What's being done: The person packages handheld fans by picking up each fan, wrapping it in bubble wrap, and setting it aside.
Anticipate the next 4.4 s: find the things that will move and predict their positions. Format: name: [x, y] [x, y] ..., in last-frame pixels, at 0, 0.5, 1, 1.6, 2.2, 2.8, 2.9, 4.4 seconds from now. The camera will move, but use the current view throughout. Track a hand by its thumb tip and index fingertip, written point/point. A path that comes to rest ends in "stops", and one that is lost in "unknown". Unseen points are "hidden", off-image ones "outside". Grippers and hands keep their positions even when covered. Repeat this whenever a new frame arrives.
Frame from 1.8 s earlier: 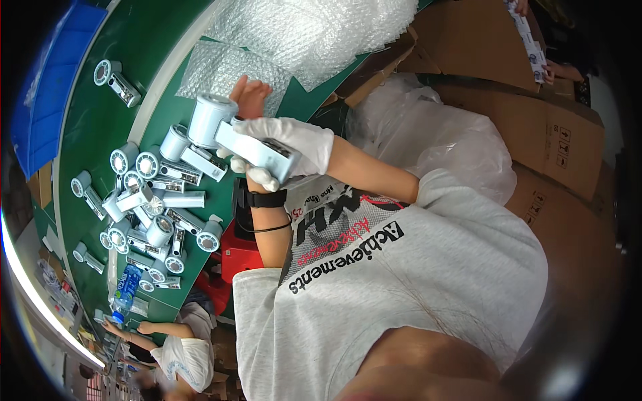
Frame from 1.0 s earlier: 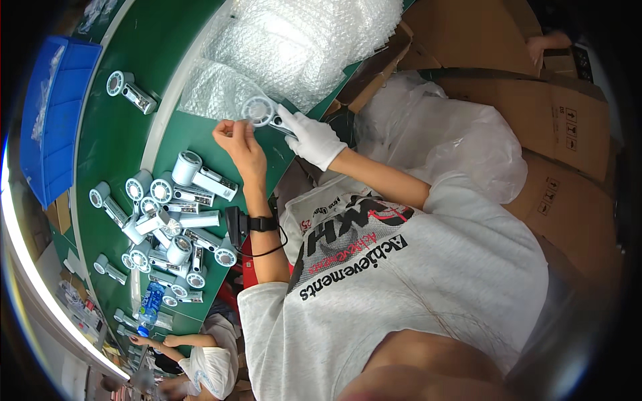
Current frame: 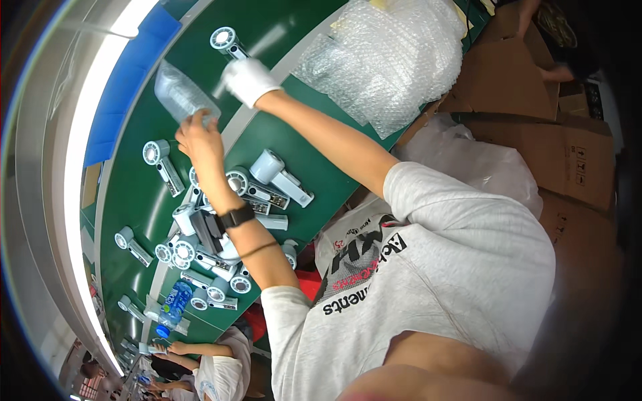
light blue handheld fan: [186, 98] [194, 80] stops
light blue handheld fan: [232, 48] [280, 144] [331, 172] [355, 161] [351, 185] [333, 163] [332, 163] [371, 140]
clear bubble wrap bag: [185, 95] [198, 86] stops
left hand: [215, 114]/[206, 106] [271, 159]/[275, 139] [325, 172]/[324, 158] [364, 172]/[309, 151] [302, 201]/[305, 158] [276, 160]/[292, 128] [275, 161]/[287, 128] [324, 135]/[322, 138]
right hand: [228, 85]/[229, 71] [300, 156]/[295, 130] [289, 160]/[275, 153] [323, 144]/[300, 134] [337, 190]/[308, 171] [367, 209]/[342, 165] [356, 205]/[334, 156] [376, 165]/[364, 152]

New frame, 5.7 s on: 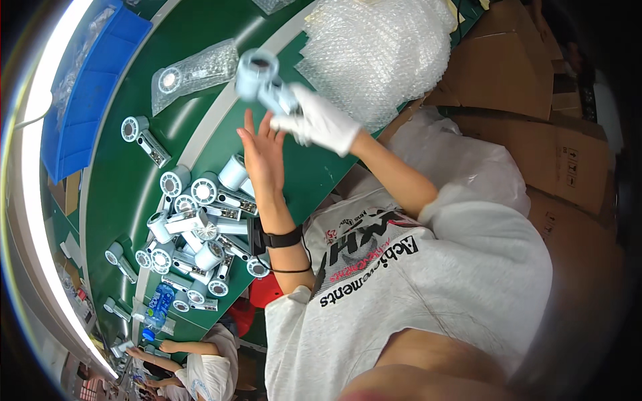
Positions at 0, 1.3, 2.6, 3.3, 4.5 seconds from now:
light blue handheld fan: [271, 90] [400, 145] [368, 119] [434, 97] outside
light blue handheld fan: [143, 139] [143, 139] [143, 139] [143, 139] [231, 10]
clear bubble wrap bag: hidden hidden hidden [332, 94] [360, 2]
left hand: [235, 128]/[256, 108] [339, 149]/[292, 131] [279, 109]/[303, 78] [324, 125]/[321, 120] [242, 149]/[229, 145]
right hand: [279, 124]/[281, 102] [316, 134]/[301, 108] [336, 153]/[326, 127] [391, 116]/[369, 109] [234, 28]/[247, 9]

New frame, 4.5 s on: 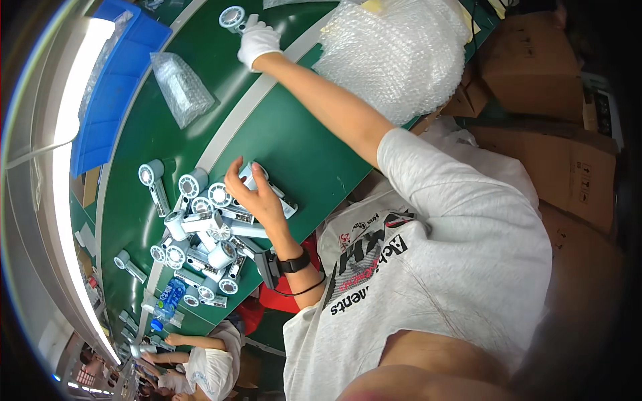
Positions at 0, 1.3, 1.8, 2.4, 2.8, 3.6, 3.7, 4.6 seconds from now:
light blue handheld fan: [241, 26] [384, 185] [385, 179] [384, 205] [392, 186] [409, 216] [411, 223] [361, 188]
left hand: [252, 162]/[240, 158] [303, 176]/[345, 164] [368, 170]/[310, 159] [296, 217]/[334, 158] [295, 182]/[313, 140] [331, 182]/[373, 165] [337, 187]/[380, 172] [293, 188]/[286, 144]
right hand: [246, 42]/[257, 23] [325, 148]/[302, 126] [335, 162]/[309, 151] [352, 212]/[319, 176] [365, 195]/[335, 139] [380, 192]/[358, 169] [387, 198]/[367, 181] [365, 189]/[354, 158]

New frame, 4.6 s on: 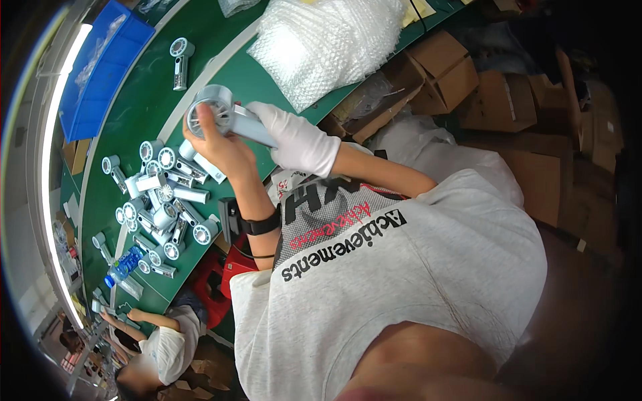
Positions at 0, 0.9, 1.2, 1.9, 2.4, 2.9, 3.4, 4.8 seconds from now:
light blue handheld fan: [233, 118] [293, 88] [284, 108] [170, 51] [170, 51] [170, 51] [170, 51] hidden
light blue handheld fan: [182, 62] [182, 62] [182, 62] [192, 24] [188, 86] [202, 90] [206, 87] [208, 102]
clear bubble wrap bag: hidden [243, 90] [232, 93] [172, 52] [172, 52] [172, 52] [172, 52] hidden
left hand: [185, 122]/[194, 97] [260, 106]/[260, 110] [259, 105]/[260, 105] [153, 87]/[153, 84] [192, 109]/[219, 96] [205, 129]/[237, 118] [259, 131]/[216, 119] [190, 130]/[208, 105]
right hand: [269, 140]/[251, 107] [299, 109]/[288, 97] [288, 125]/[286, 109] [183, 60]/[190, 48] [215, 95]/[222, 75] [208, 108]/[202, 102] [218, 124]/[211, 108] [260, 158]/[252, 139]

